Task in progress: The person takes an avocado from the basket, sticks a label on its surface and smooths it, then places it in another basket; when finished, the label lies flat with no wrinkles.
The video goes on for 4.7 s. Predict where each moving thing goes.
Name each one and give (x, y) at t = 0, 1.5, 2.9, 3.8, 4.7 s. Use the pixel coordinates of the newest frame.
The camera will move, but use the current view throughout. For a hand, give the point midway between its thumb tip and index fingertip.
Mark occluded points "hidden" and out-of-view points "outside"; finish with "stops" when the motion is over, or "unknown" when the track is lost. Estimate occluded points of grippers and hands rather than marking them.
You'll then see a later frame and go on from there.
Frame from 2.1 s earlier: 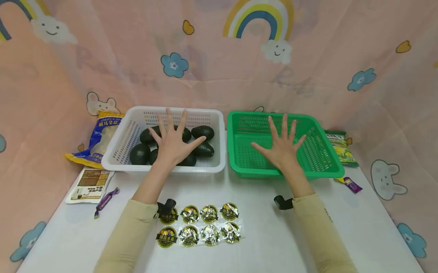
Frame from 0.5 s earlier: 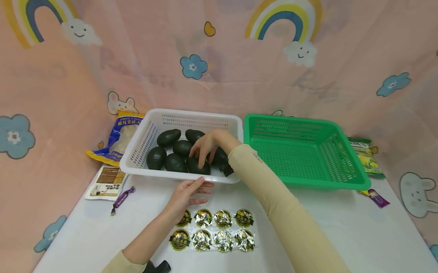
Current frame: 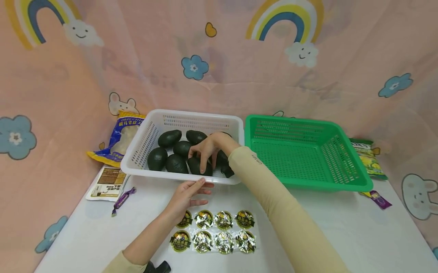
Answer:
dark green avocado: (200, 166) (279, 207) (274, 212) stops
round gold and black label: (245, 219) (245, 219) (245, 219) (245, 219) (254, 216)
left hand: (209, 183) (209, 182) (209, 181) (231, 213) (244, 220)
right hand: (196, 166) (277, 207) (270, 214) (267, 208) (263, 214)

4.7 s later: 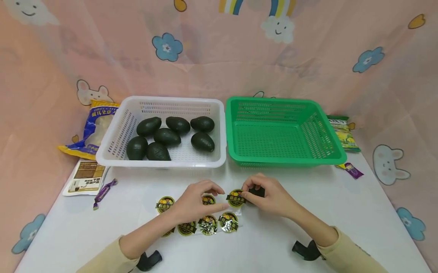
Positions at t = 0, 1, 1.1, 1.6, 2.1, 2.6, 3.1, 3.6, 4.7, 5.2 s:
dark green avocado: (255, 193) (257, 192) (257, 192) (257, 195) (254, 201) (244, 132) stops
dark green avocado: (203, 142) (203, 142) (203, 142) (203, 142) (203, 142) (203, 142) (203, 142) (203, 142) (189, 155) (226, 150)
round gold and black label: (236, 198) (256, 191) (256, 191) (256, 193) (250, 200) (250, 126) hidden hidden hidden hidden
left hand: (226, 202) (250, 191) (255, 191) (261, 197) (257, 202) (264, 155) (200, 173) (192, 170) stops
right hand: (244, 195) (266, 189) (263, 191) (267, 172) (260, 165) (260, 170) (235, 182) (180, 117) (185, 155) (225, 150)

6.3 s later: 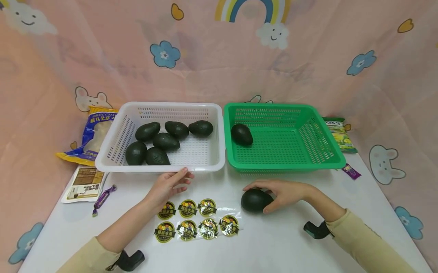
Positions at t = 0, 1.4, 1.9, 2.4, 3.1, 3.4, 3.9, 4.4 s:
dark green avocado: (257, 201) (251, 201) (252, 200) (252, 200) (252, 200) (253, 200) (253, 202) (251, 213)
round gold and black label: (207, 208) (207, 208) (207, 208) (206, 212) (248, 195) (251, 198) (251, 200) (247, 210)
left hand: (191, 172) (200, 212) (199, 212) (199, 215) (240, 197) (244, 199) (255, 202) (255, 214)
right hand: (254, 201) (246, 204) (231, 200) (215, 208) (256, 193) (264, 199) (261, 194) (258, 172)

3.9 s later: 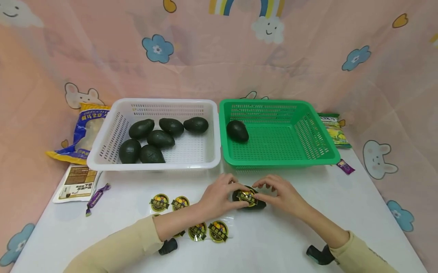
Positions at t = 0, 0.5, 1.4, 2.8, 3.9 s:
dark green avocado: (249, 199) (247, 210) (236, 140) stops
dark green avocado: (161, 139) (161, 139) (161, 139) (170, 150) (209, 148)
round gold and black label: (247, 197) (243, 207) (237, 137) stops
left hand: (251, 199) (251, 211) (233, 189) (186, 172) (186, 172)
right hand: (257, 191) (254, 169) (251, 170) (165, 147) (205, 148)

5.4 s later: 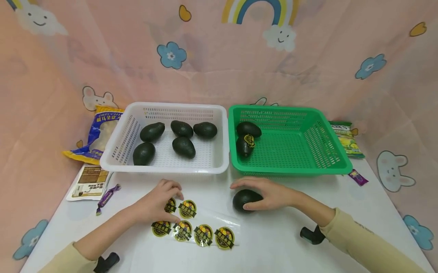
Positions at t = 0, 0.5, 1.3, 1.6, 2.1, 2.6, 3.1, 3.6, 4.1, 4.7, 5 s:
dark green avocado: (248, 201) (248, 200) (248, 200) (248, 200) (248, 201) (248, 198) (251, 202) (257, 185) (264, 152) stops
round gold and black label: (188, 209) (204, 215) (223, 201) (231, 197) (249, 199) (247, 196) (249, 201) (251, 183) (269, 148) stops
clear label backing sheet: (196, 223) (216, 227) stops
left hand: (184, 211) (198, 220) (208, 213) (224, 197) (242, 202) (249, 199) (255, 205) (260, 187) (261, 175) (192, 175) (193, 176)
right hand: (238, 198) (216, 218) (231, 201) (239, 195) (259, 200) (256, 196) (263, 177) (262, 176) (260, 176) (208, 151) (182, 119)

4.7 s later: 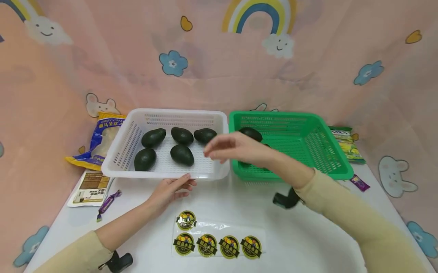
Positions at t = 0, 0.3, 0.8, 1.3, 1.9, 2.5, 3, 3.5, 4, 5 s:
dark green avocado: (182, 155) (182, 155) (183, 162) (199, 151) (244, 207) (243, 205) stops
round gold and black label: (186, 221) (186, 221) (186, 221) (186, 221) (186, 221) (186, 221) (186, 221) (203, 226) (208, 216) (242, 200)
clear label backing sheet: (218, 234) (218, 234) (218, 234) (218, 234) (218, 234) (218, 234) (220, 237) (236, 240) stops
left hand: (193, 179) (193, 181) (193, 181) (193, 180) (194, 180) (193, 180) (190, 228) (206, 232) (204, 229) (237, 204)
right hand: (209, 155) (183, 123) (176, 161) (191, 153) (239, 209) (238, 206) (233, 206) (215, 226) (219, 218) (249, 198)

